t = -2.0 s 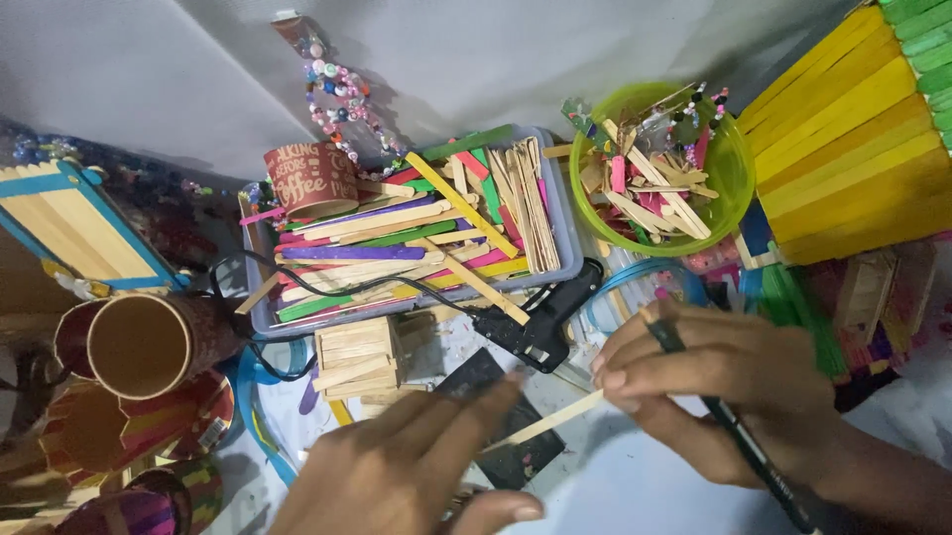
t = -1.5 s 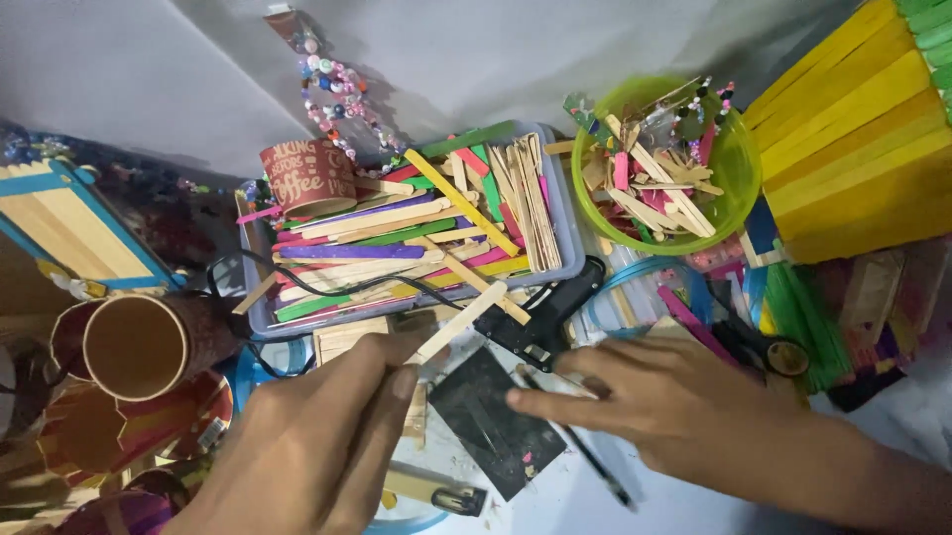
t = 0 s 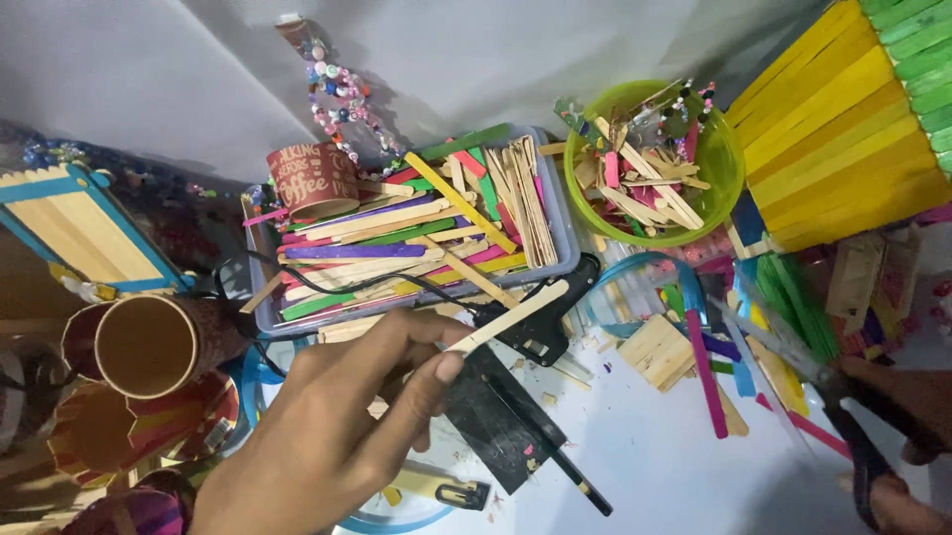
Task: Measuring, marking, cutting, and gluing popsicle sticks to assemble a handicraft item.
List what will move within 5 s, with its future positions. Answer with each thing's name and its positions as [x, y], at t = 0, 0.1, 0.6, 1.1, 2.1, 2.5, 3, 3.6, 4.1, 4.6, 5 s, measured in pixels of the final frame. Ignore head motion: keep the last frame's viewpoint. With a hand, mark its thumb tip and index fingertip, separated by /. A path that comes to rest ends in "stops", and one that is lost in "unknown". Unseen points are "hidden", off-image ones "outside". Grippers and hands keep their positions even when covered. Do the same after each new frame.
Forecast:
pale wooden popsicle stick: [494, 325] [504, 332] [479, 256] [536, 328] [545, 313] stops
black-handled scissors: [833, 392] [828, 406] [759, 427] [578, 377] [571, 358] [569, 355] stops
left hand: [446, 367]/[458, 348] [453, 371]/[463, 359] [434, 297]/[442, 295] [505, 345]/[510, 355] [529, 323]/[535, 343] stops
right hand: [903, 457]/[829, 384] [843, 374]/[851, 413] [817, 442]/[745, 383] [600, 482]/[560, 338] [599, 468]/[556, 375] [596, 469]/[550, 374] [594, 468]/[555, 375] [592, 465]/[556, 368] [588, 458]/[551, 369] [588, 459]/[536, 342] [588, 460]/[541, 354]

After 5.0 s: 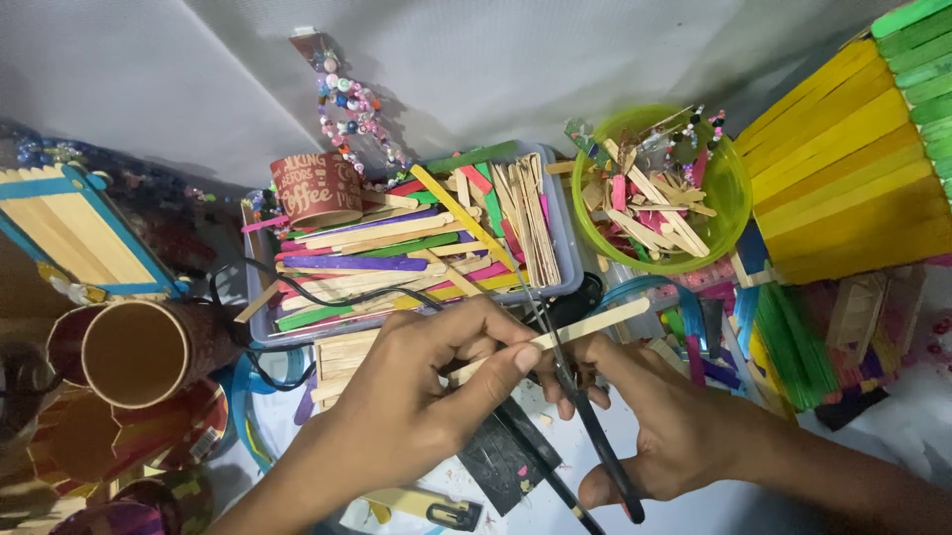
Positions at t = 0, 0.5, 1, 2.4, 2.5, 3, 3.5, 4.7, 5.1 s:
left hand: [539, 351]/[542, 369] [539, 353]/[543, 372] [536, 349]/[540, 371] [530, 352]/[530, 370] [532, 349]/[532, 368] [532, 350]/[531, 368] [533, 347]/[533, 366] [536, 357]/[538, 384] [540, 365]/[537, 392]

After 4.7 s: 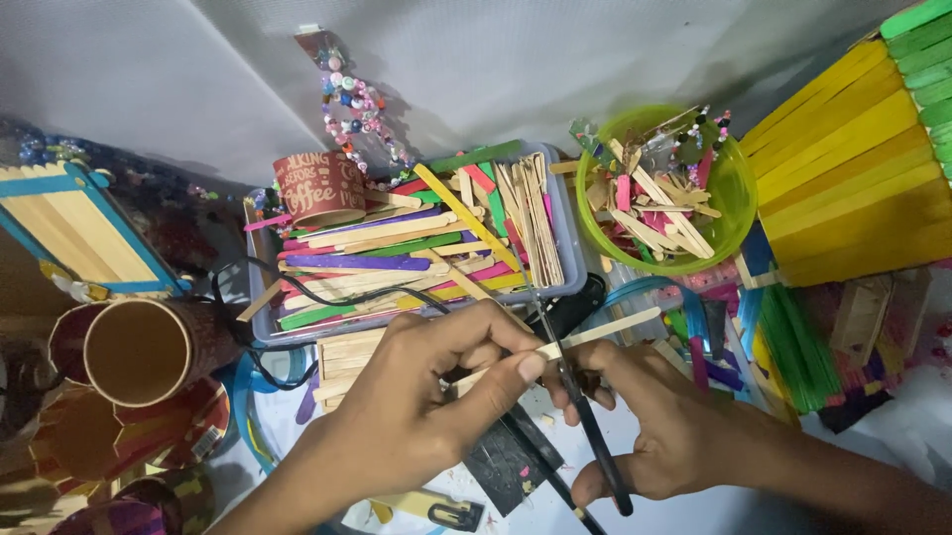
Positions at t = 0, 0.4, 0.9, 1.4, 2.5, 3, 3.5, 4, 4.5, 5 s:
pale wooden popsicle stick: [556, 349] [557, 353] [561, 357] [561, 367] [550, 372] [518, 384] [484, 351] [502, 333] [567, 416] [571, 422]
black-handled scissors: [574, 389] [575, 394] [576, 393] [575, 402] [572, 402] [570, 402] [725, 336] [723, 367] [715, 365] [715, 365]
left hand: [541, 360]/[543, 386] [545, 367]/[542, 394] [546, 370]/[549, 387] [543, 381]/[550, 400] [540, 378]/[539, 398] [539, 379]/[537, 395] [485, 359]/[536, 312] [509, 350]/[508, 329] [555, 418]/[543, 405] [511, 440]/[505, 438]
right hand: [587, 501]/[561, 377] [587, 504]/[546, 373] [586, 505]/[564, 380] [588, 512]/[558, 389] [588, 511]/[548, 382] [588, 506]/[550, 365] [683, 463]/[694, 338] [758, 436]/[733, 349] [579, 451]/[577, 374] [548, 432]/[554, 425]

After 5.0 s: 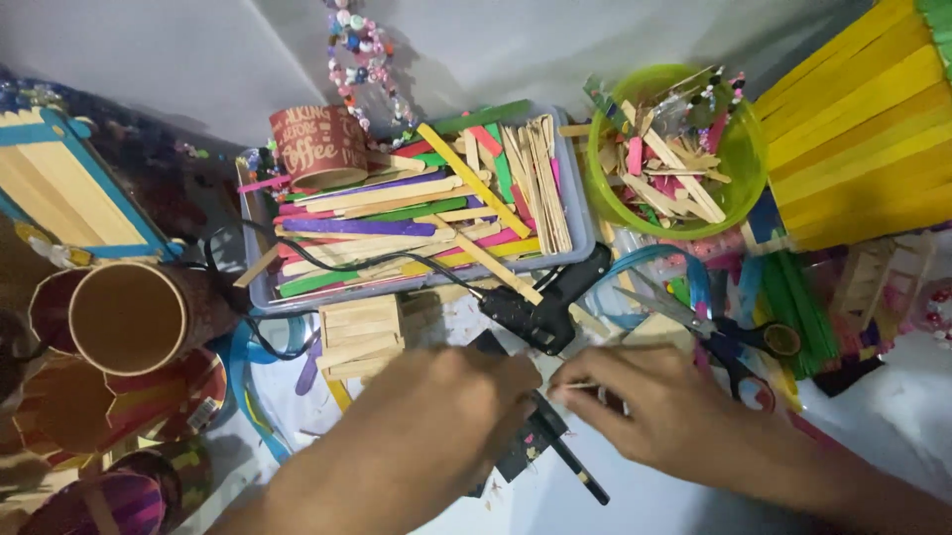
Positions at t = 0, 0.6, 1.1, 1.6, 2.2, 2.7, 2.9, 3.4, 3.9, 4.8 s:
pale wooden popsicle stick: [580, 386] [552, 392] [546, 394] [537, 386] [537, 390] [526, 380] [529, 383] [534, 387] [534, 390] [528, 380]
left hand: [521, 404]/[513, 403] [476, 413]/[495, 400] [508, 421]/[517, 391] [499, 429]/[517, 383] [499, 429]/[517, 393] [500, 423]/[519, 385] stops
right hand: [557, 396]/[562, 390] [542, 398]/[549, 398] [533, 384]/[562, 402] [519, 375]/[545, 393] [526, 388]/[552, 404] [517, 383]/[537, 397] [522, 387]/[539, 400] [531, 393]/[540, 399] [532, 395]/[538, 404] [517, 382]/[535, 390]

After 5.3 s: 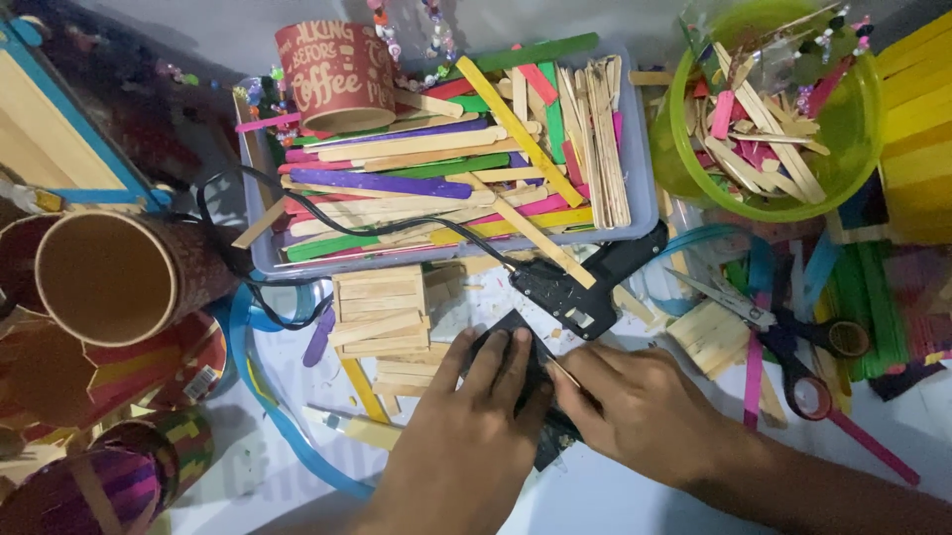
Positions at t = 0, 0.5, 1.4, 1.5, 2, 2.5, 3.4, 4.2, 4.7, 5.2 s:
pale wooden popsicle stick: [565, 373] [566, 375] [661, 412] [665, 426] [513, 371] hidden hidden hidden hidden hidden
tan wooden popsicle stick: [531, 232] [531, 232] [531, 232] [531, 232] [531, 232] [531, 232] [531, 232] [511, 216] [611, 175] [597, 173]
left hand: [534, 416]/[549, 368] [534, 416]/[549, 369] [615, 447]/[579, 445] [604, 448]/[589, 454] [540, 434]/[562, 399] [532, 419]/[565, 409] [527, 432]/[559, 401] [562, 430]/[563, 400] [590, 462]/[574, 416] [554, 301]/[516, 191]
right hand: [554, 372]/[577, 391] [553, 371]/[578, 389] [634, 429]/[654, 464] [631, 441]/[639, 469] [487, 357]/[538, 375] [403, 308]/[410, 340] [428, 309]/[406, 319] [525, 227]/[519, 226] [596, 185]/[585, 169] [642, 179]/[619, 155]

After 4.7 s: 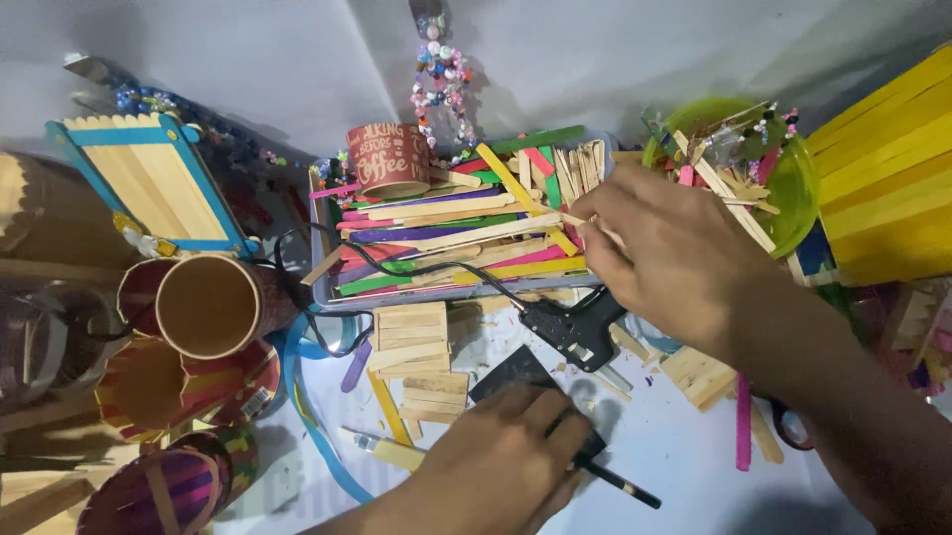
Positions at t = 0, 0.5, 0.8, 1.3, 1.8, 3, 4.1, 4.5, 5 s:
black-handled scissors: [785, 416] [785, 416] [785, 416] [785, 416] [755, 361] [642, 387] [635, 381] [630, 388] [625, 389]
tan wooden popsicle stick: [598, 229] [591, 227] [575, 299] [557, 313] [603, 341] [614, 336] [606, 340] stops
left hand: [589, 476]/[575, 436] [552, 329]/[520, 241] [572, 331]/[592, 264] [581, 338]/[587, 351] [599, 369]/[596, 324] [586, 356]/[595, 353] [583, 356]/[598, 358] [583, 359]/[591, 362] [581, 358]/[589, 368]
right hand: [583, 236]/[575, 224] [618, 232]/[600, 214] [592, 333]/[621, 337] [596, 393]/[613, 390] [791, 401]/[786, 351] [653, 482]/[619, 349] [651, 471]/[597, 375] [641, 478]/[596, 369] [627, 484]/[601, 374]

